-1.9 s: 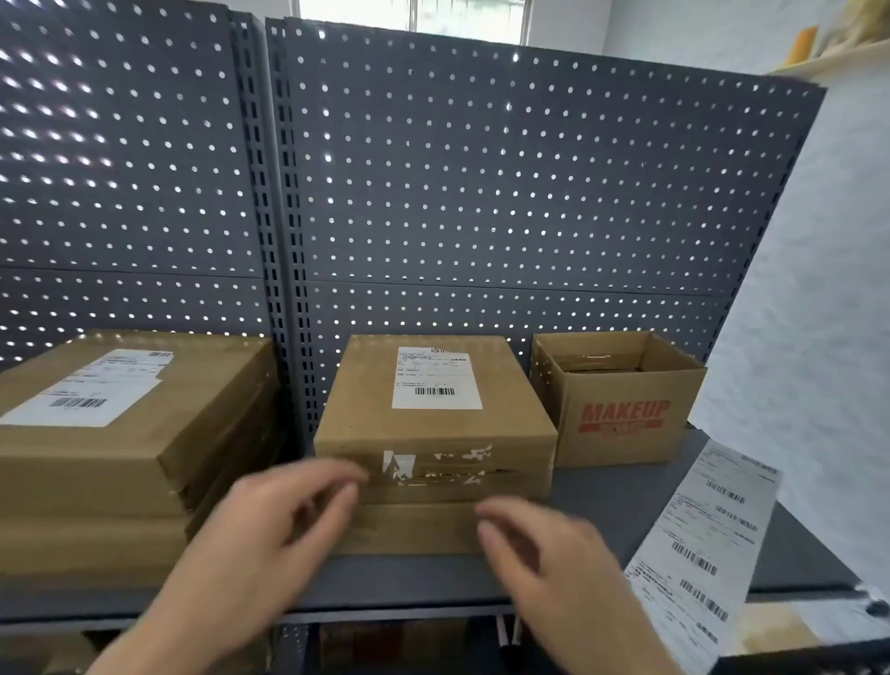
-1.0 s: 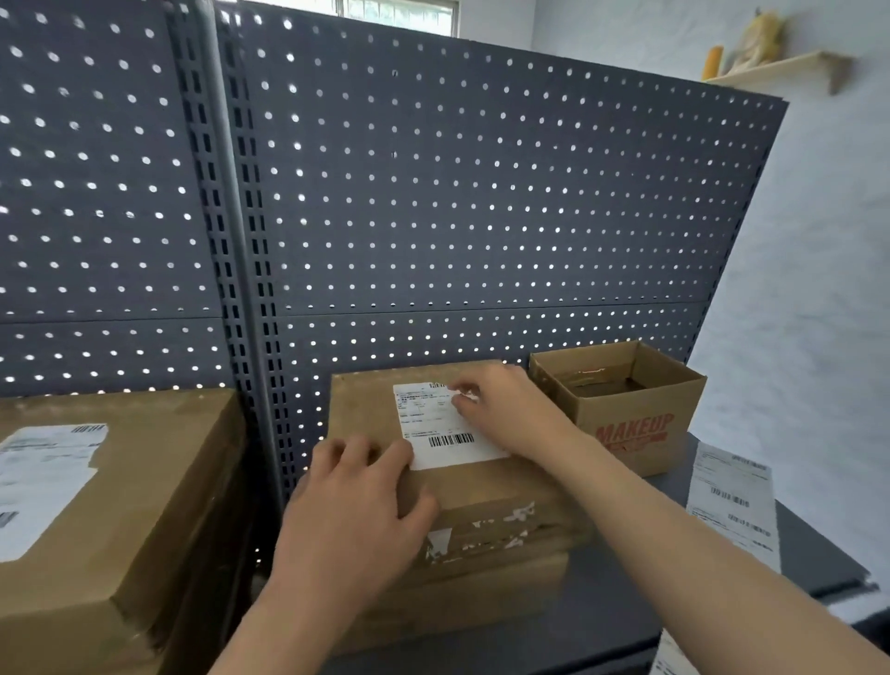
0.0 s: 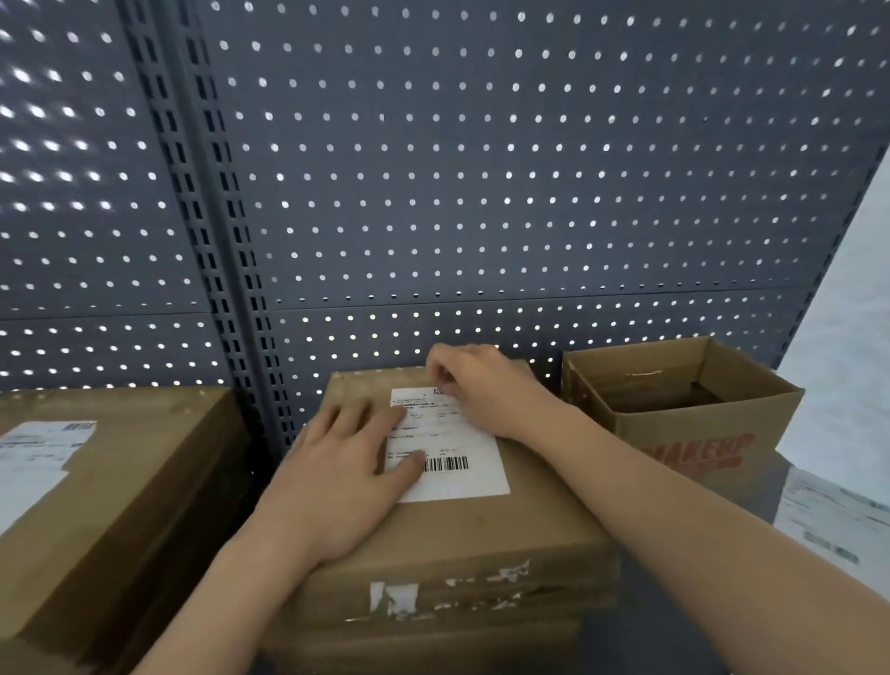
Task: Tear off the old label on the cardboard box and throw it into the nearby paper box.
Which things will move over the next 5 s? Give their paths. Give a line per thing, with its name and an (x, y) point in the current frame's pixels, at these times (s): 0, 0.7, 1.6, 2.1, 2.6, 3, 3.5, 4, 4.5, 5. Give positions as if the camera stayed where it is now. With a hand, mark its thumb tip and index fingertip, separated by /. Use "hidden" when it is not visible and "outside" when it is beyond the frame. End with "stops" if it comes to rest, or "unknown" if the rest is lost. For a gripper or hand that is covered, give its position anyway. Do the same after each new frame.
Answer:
left hand: (427, 450)/(408, 394) (435, 437)/(413, 398) (421, 438)/(412, 386) (430, 435)/(413, 390) stops
right hand: (452, 377)/(436, 378) (454, 383)/(436, 386) (460, 387)/(441, 400) (460, 384)/(442, 400) (454, 385)/(439, 400) (457, 387)/(440, 402) (457, 387)/(442, 403) stops

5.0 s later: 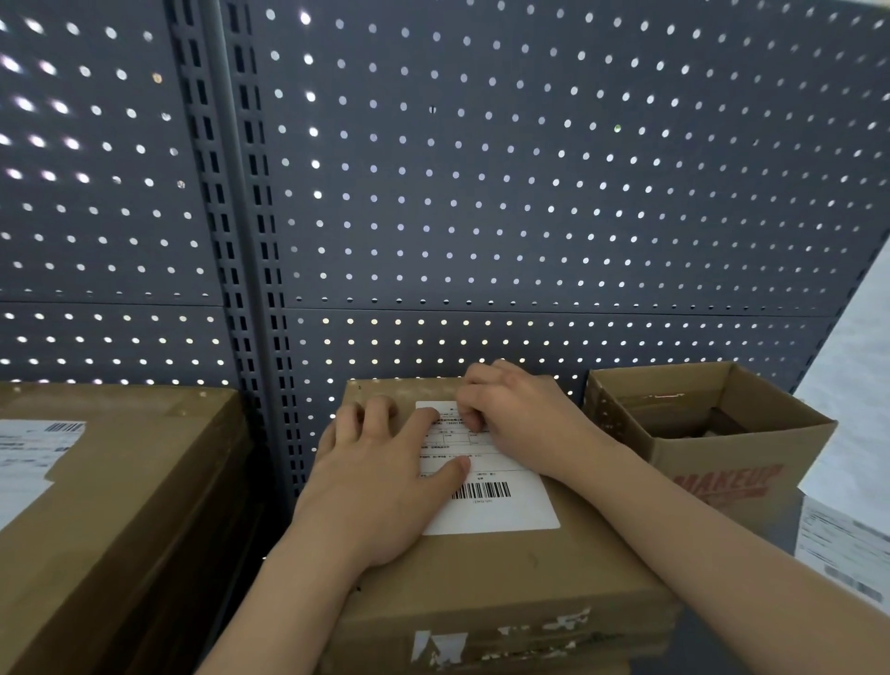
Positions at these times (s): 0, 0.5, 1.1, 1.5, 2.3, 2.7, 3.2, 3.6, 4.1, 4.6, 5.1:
right hand: (493, 408)/(475, 421) (490, 410)/(473, 424) (492, 402)/(468, 417) (488, 401)/(469, 412) (501, 403)/(475, 400) (480, 399)/(470, 395) (483, 394)/(468, 395) (496, 404)/(467, 401) (496, 399)/(482, 400) stops

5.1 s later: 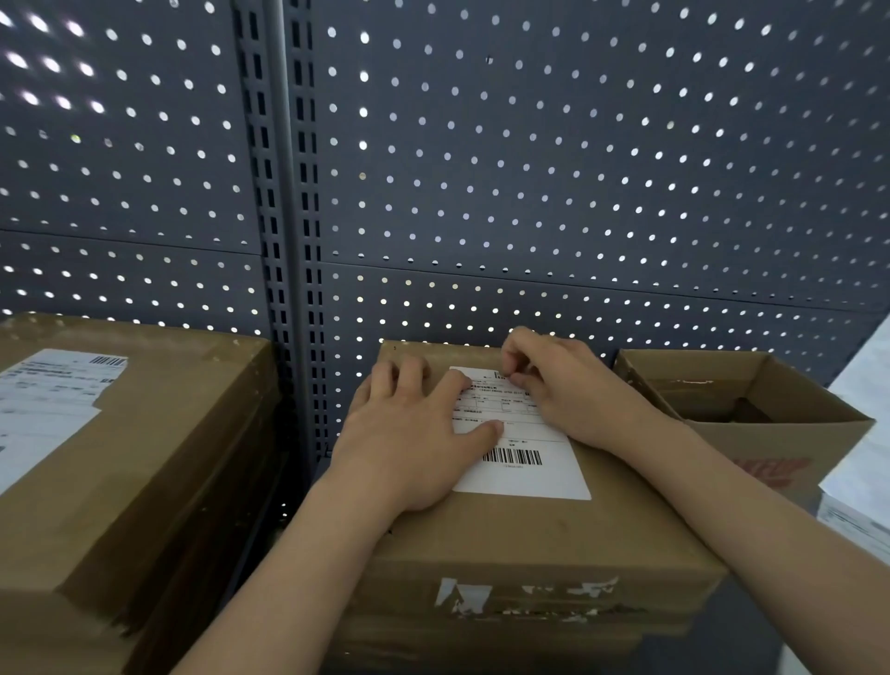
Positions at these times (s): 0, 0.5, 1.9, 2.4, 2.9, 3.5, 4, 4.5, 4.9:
right hand: (515, 375)/(513, 374) (537, 378)/(513, 378) (535, 384)/(506, 378) (503, 375)/(500, 381) (514, 366)/(511, 374) (502, 376)/(497, 345) (511, 367)/(509, 376) (519, 364)/(519, 377) (542, 353)/(544, 369)

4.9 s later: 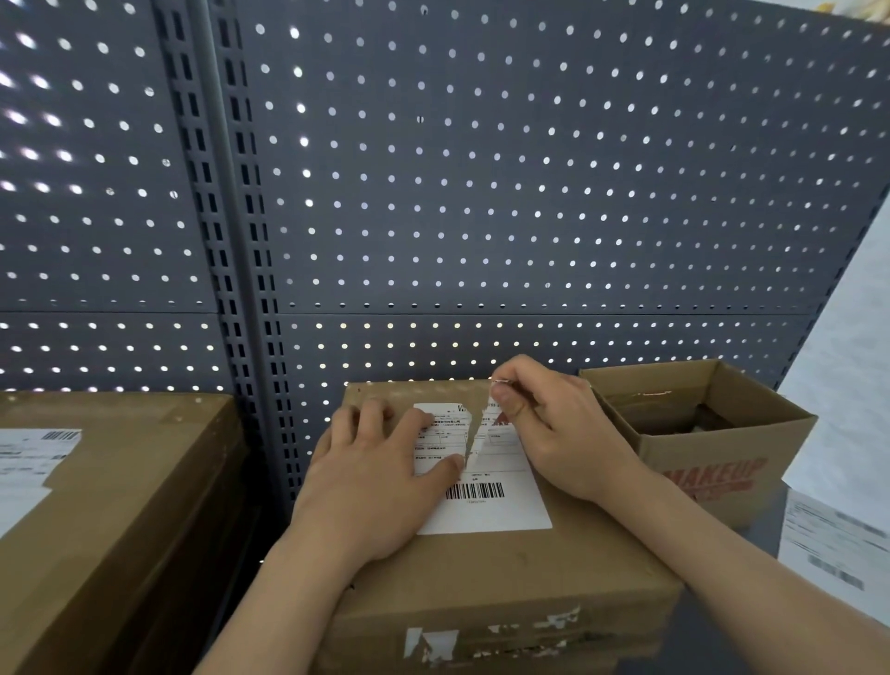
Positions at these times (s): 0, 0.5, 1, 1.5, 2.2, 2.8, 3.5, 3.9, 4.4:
right hand: (494, 386)/(497, 402) (518, 361)/(528, 385) (515, 353)/(541, 388) (526, 377)/(492, 367) (494, 408)/(482, 413) (490, 405)/(482, 409) (499, 415)/(471, 413) (495, 413)/(471, 414) (500, 402)/(476, 400)

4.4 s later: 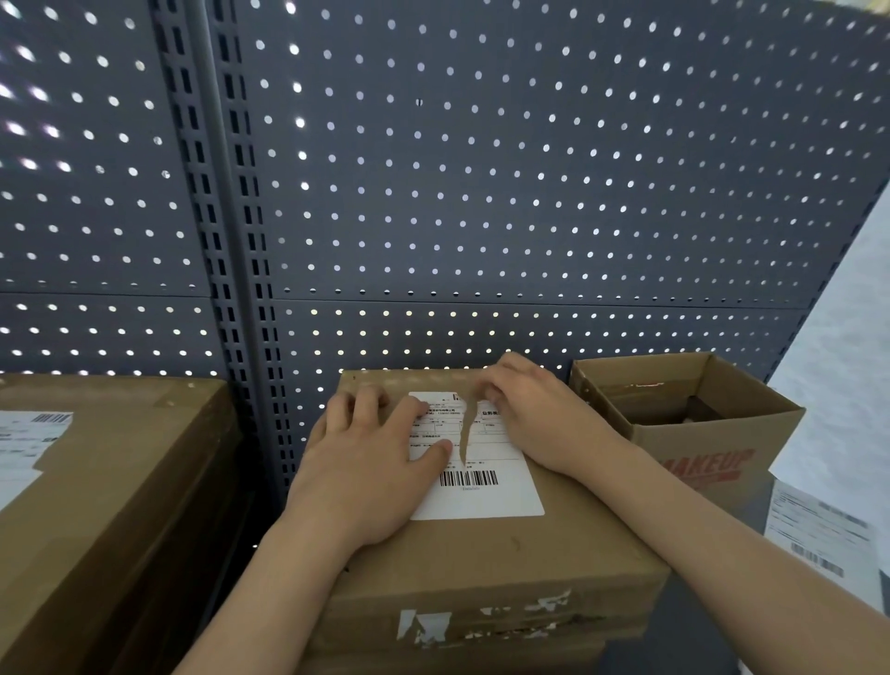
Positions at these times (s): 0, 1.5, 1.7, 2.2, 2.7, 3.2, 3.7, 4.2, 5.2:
white shipping label: (481, 458) (481, 458) (481, 458) (481, 458) (483, 457) (485, 457) (489, 460) (494, 460) (504, 459)
right hand: (495, 390)/(471, 388) (482, 392)/(476, 397) (476, 391)/(483, 400) (489, 389)/(489, 398) (483, 396)/(487, 405) (488, 382)/(489, 392) (470, 418)/(477, 421) (470, 404)/(477, 404) (493, 405)/(489, 415)

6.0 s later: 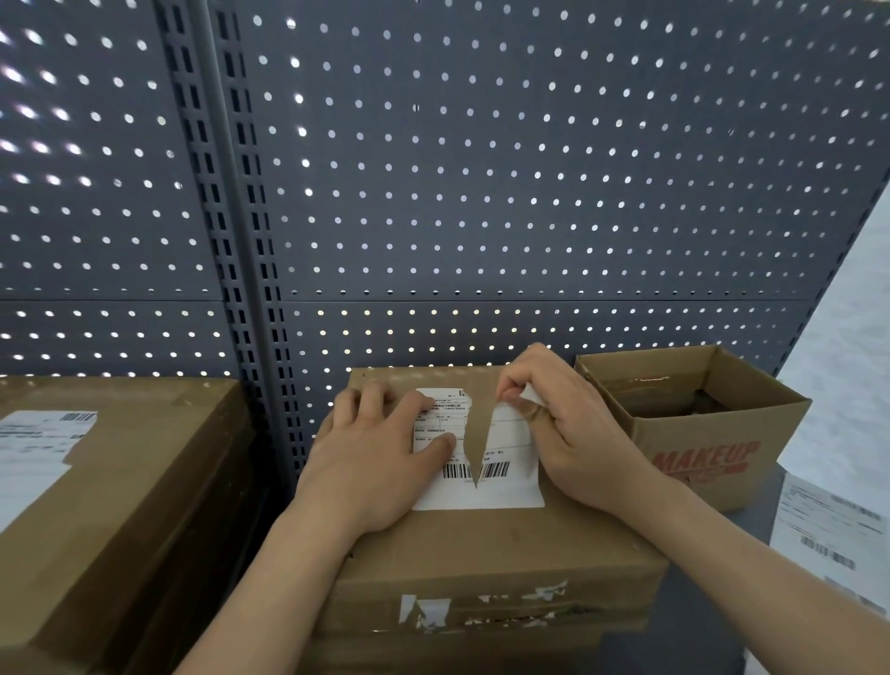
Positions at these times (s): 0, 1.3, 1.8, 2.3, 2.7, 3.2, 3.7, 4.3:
white shipping label: (510, 444) (528, 387) (543, 378) (457, 371) (422, 379) stops
left hand: (449, 426)/(434, 393) (450, 423)/(432, 389) (426, 419)/(425, 390) (430, 428)/(417, 398) stops
right hand: (517, 392)/(501, 396) (530, 373)/(482, 353) (511, 361)/(506, 384) (433, 391)/(438, 384) (427, 385)/(418, 391) (431, 387)/(420, 393) (438, 385)/(420, 396) (414, 387)/(407, 388)

